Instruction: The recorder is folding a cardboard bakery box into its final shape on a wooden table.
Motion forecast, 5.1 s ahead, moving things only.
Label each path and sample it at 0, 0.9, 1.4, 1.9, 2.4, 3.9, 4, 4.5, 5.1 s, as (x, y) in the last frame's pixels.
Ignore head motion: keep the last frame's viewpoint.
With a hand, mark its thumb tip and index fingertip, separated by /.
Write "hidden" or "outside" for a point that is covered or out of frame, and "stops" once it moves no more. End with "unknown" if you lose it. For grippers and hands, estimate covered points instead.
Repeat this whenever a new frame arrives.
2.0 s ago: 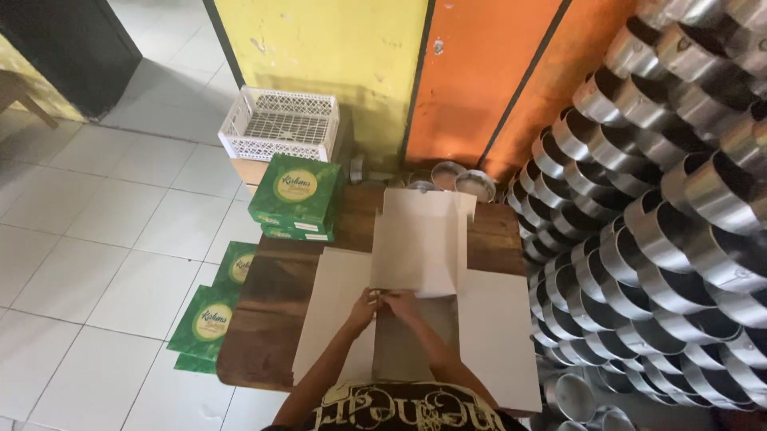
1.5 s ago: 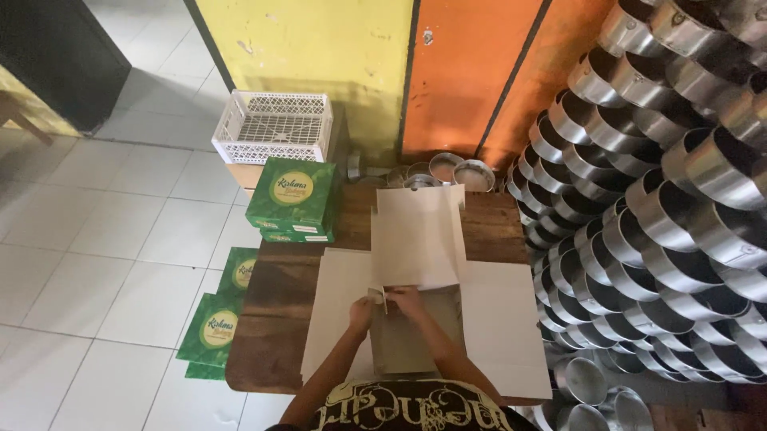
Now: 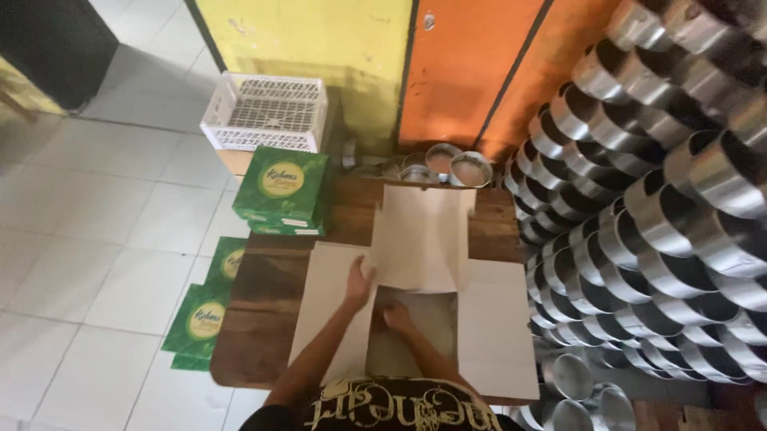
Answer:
green cardboard bakery box: (418, 280) (427, 297) (431, 293) (417, 294) (422, 293) (407, 290) (405, 291) (406, 297) (402, 304)
left hand: (376, 266)/(361, 253) (396, 256)/(394, 231) (394, 276)/(393, 230) (444, 319)/(438, 296) (450, 282)/(443, 284) (450, 281)/(444, 266) (451, 280)/(445, 268) (449, 282)/(442, 268) (434, 287)/(434, 277)
right hand: (381, 309)/(381, 308) (495, 270)/(530, 247) (479, 276)/(491, 263) (474, 289)/(476, 271) (481, 291)/(481, 278) (463, 267)/(456, 263) (464, 270)/(458, 267) (459, 285)/(459, 272) (458, 296)/(457, 290)

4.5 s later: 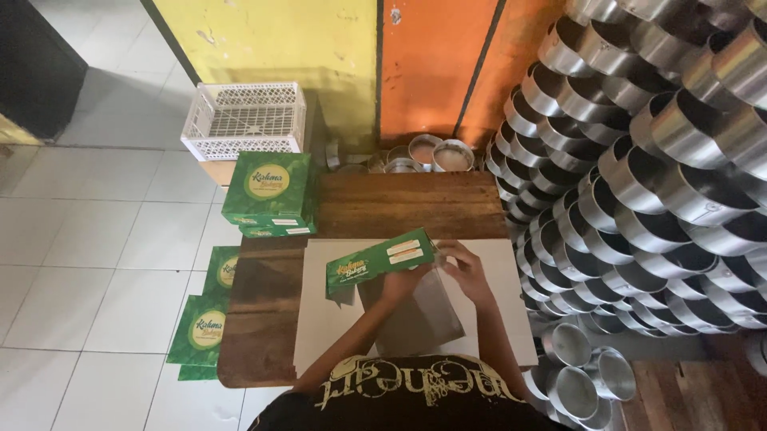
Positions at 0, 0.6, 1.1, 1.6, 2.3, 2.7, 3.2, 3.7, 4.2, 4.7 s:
green cardboard bakery box: (393, 283) (390, 291) (410, 292) (421, 290) (436, 290) (429, 281) (445, 288) stops
left hand: (432, 264)/(425, 251) (420, 271)/(419, 262) (421, 300)/(422, 290) (377, 296)/(355, 253) (407, 297)/(393, 256) (384, 284)/(381, 268) (389, 279)/(397, 270) (390, 272)/(394, 257) (394, 281)/(390, 269) (389, 276)/(387, 268)
right hand: (442, 264)/(440, 252) (442, 275)/(440, 270) (451, 271)/(454, 261) (471, 259)/(475, 251) (404, 295)/(408, 279) (416, 288)/(413, 279) (414, 297)/(411, 288) (400, 286)/(407, 266) (392, 276)/(395, 264) (401, 279)/(403, 269)

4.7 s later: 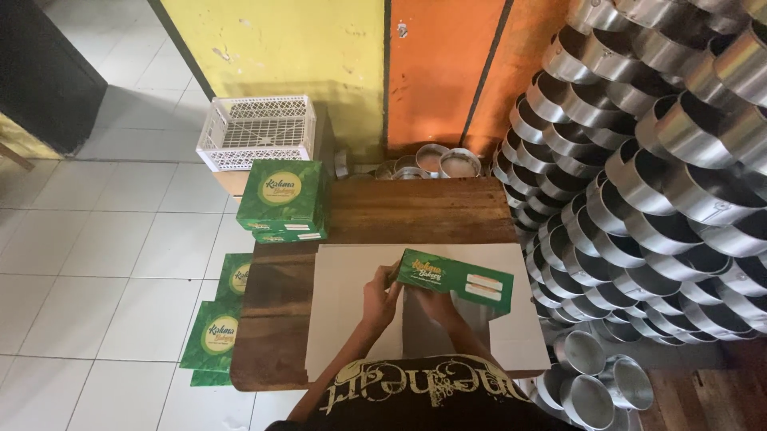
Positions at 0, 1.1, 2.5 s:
green cardboard bakery box: (451, 295) (437, 289) (404, 317)
left hand: (398, 278)/(395, 271) (392, 277)/(381, 263) (356, 313)/(347, 295)
right hand: (410, 282)/(411, 272) (434, 311)/(430, 306) (460, 296)/(449, 304)

